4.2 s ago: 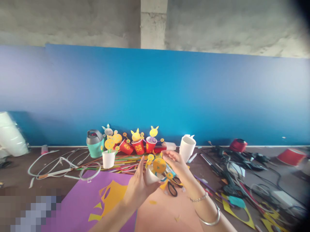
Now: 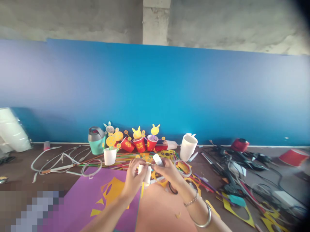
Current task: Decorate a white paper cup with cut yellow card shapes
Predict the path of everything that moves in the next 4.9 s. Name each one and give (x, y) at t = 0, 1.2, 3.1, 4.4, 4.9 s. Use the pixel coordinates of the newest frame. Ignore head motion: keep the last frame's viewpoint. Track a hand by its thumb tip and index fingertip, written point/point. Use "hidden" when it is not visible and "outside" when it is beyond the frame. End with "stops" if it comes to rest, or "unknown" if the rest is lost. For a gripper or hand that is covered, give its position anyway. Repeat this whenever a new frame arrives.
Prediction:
small white and teal glue bottle: (158, 160) (154, 167) (155, 167) (168, 161) (170, 164)
right hand: (153, 165)/(154, 165) (150, 172)/(150, 169) (151, 171)/(155, 173) (169, 162)/(169, 161) (158, 164)/(151, 160)

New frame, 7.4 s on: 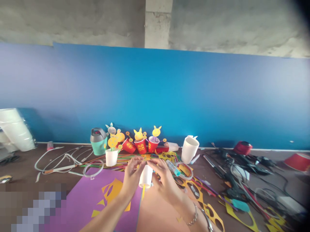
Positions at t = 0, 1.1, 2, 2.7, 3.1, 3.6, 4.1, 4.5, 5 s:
white paper cup with yellow bunny cutout: (146, 176) (146, 176) (146, 177) (146, 177) (146, 178) (146, 175) (155, 175) (156, 176) (157, 177)
left hand: (145, 161)/(146, 164) (147, 161)/(147, 165) (149, 165)/(149, 171) (152, 168)/(152, 175) (154, 171)/(151, 179) (146, 174)/(138, 157) (153, 179)/(144, 159) (156, 181)/(145, 160) (157, 182)/(146, 161)
right hand: (156, 174)/(144, 162) (154, 166)/(148, 163) (151, 169)/(152, 169) (156, 175)/(150, 166) (156, 176)/(150, 168) (163, 159)/(162, 159) (169, 152)/(172, 149) (168, 152)/(171, 150) (167, 153)/(170, 150)

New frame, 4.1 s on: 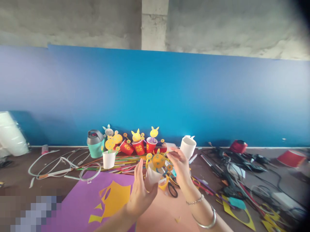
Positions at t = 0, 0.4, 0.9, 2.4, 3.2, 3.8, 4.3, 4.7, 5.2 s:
left hand: (151, 181)/(142, 161) (154, 182)/(143, 162) (156, 183)/(144, 163) (156, 184)/(144, 163) (157, 185)/(144, 164) (154, 179)/(139, 161) (156, 183)/(142, 164) (159, 186)/(142, 163) (158, 183)/(141, 162)
right hand: (167, 153)/(169, 149) (166, 153)/(169, 151) (165, 154)/(168, 151) (162, 156)/(165, 148) (164, 156)/(168, 147) (167, 151)/(169, 151) (161, 154)/(161, 156) (162, 156)/(162, 160) (163, 154)/(160, 154)

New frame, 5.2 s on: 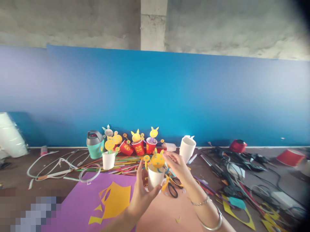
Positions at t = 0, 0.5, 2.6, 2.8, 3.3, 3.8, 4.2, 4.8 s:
white paper cup with yellow bunny cutout: (155, 177) (155, 178) (149, 172) (149, 173) (141, 166) (143, 166) stops
left hand: (158, 183)/(141, 162) (158, 185)/(142, 163) (152, 177)/(138, 160) (154, 178)/(139, 160) (147, 168)/(136, 155) (148, 169)/(138, 156) stops
right hand: (162, 154)/(160, 154) (172, 147)/(170, 156) (156, 159)/(156, 162) (156, 159)/(157, 164) unknown

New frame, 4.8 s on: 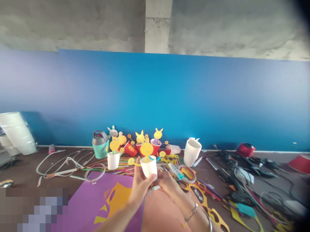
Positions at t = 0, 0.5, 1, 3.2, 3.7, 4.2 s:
white paper cup with yellow bunny cutout: (149, 168) (149, 168) (148, 166) (141, 161) (142, 161) (150, 165)
black-handled scissors: hidden hidden hidden (176, 182) (180, 176) (166, 190)
left hand: (154, 171)/(142, 156) (154, 171)/(142, 156) (153, 171)/(142, 155) (145, 163)/(140, 158) (147, 163)/(140, 156) (155, 172)/(147, 153)

